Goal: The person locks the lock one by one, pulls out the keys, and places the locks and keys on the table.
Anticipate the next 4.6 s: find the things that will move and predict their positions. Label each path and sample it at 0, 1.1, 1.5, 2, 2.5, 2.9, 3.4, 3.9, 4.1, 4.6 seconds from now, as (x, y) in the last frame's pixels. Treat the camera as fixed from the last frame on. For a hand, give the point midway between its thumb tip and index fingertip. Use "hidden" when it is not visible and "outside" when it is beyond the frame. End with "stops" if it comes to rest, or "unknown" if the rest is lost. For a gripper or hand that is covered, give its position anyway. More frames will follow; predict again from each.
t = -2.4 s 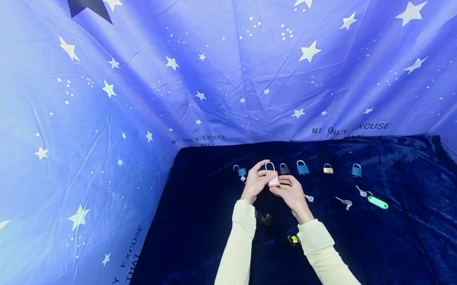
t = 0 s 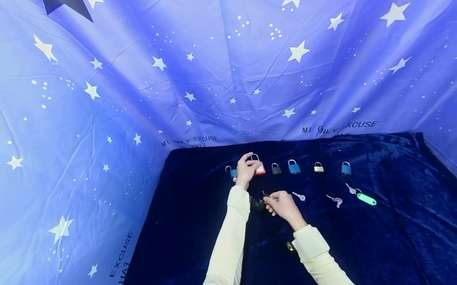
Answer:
silver keys on a ring: (266, 196) (267, 197) (268, 200) (266, 200) (273, 202) (278, 203) stops
small blue padlock: (233, 173) (233, 173) (233, 173) (234, 172) (234, 172) (234, 172) (233, 171) (234, 172) (234, 172) (241, 176)
key with red tag: (235, 180) (235, 180) (235, 180) (235, 180) (235, 180) (235, 180) (235, 180) (242, 192) (243, 193) (248, 192)
left hand: (263, 158) (265, 161) (262, 162) (250, 164) (241, 171) (240, 172) (241, 171) (239, 173) (238, 171) (244, 173)
right hand: (271, 203) (274, 205) (278, 205) (275, 195) (262, 193) (255, 194) (250, 197) (250, 198) (251, 194) (251, 187)

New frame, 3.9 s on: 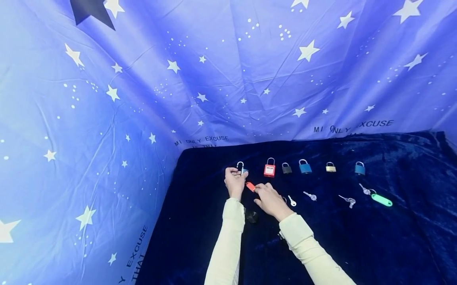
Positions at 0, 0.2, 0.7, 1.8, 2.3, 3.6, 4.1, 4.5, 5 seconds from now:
small blue padlock: (244, 171) (244, 171) (251, 175) (253, 177) (250, 178) (250, 176) (250, 176) (253, 175) (253, 174)
left hand: (249, 172) (248, 170) (254, 172) (254, 172) (254, 167) (254, 165) (256, 166) stops
right hand: (260, 197) (261, 193) (261, 185) (259, 184) (257, 185) (255, 184) (255, 184) (257, 183) (259, 181)

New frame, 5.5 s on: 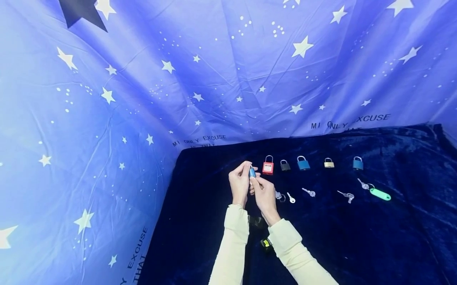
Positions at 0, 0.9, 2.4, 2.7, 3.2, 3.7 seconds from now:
small blue padlock: (252, 173) (244, 172) (234, 169) (238, 169) (242, 170) hidden
key with red tag: (251, 187) (246, 181) (250, 197) (251, 198) (252, 201) hidden
left hand: (258, 164) (250, 168) (239, 164) (243, 165) (248, 166) unknown
right hand: (256, 180) (250, 182) (253, 193) (254, 194) (254, 197) unknown

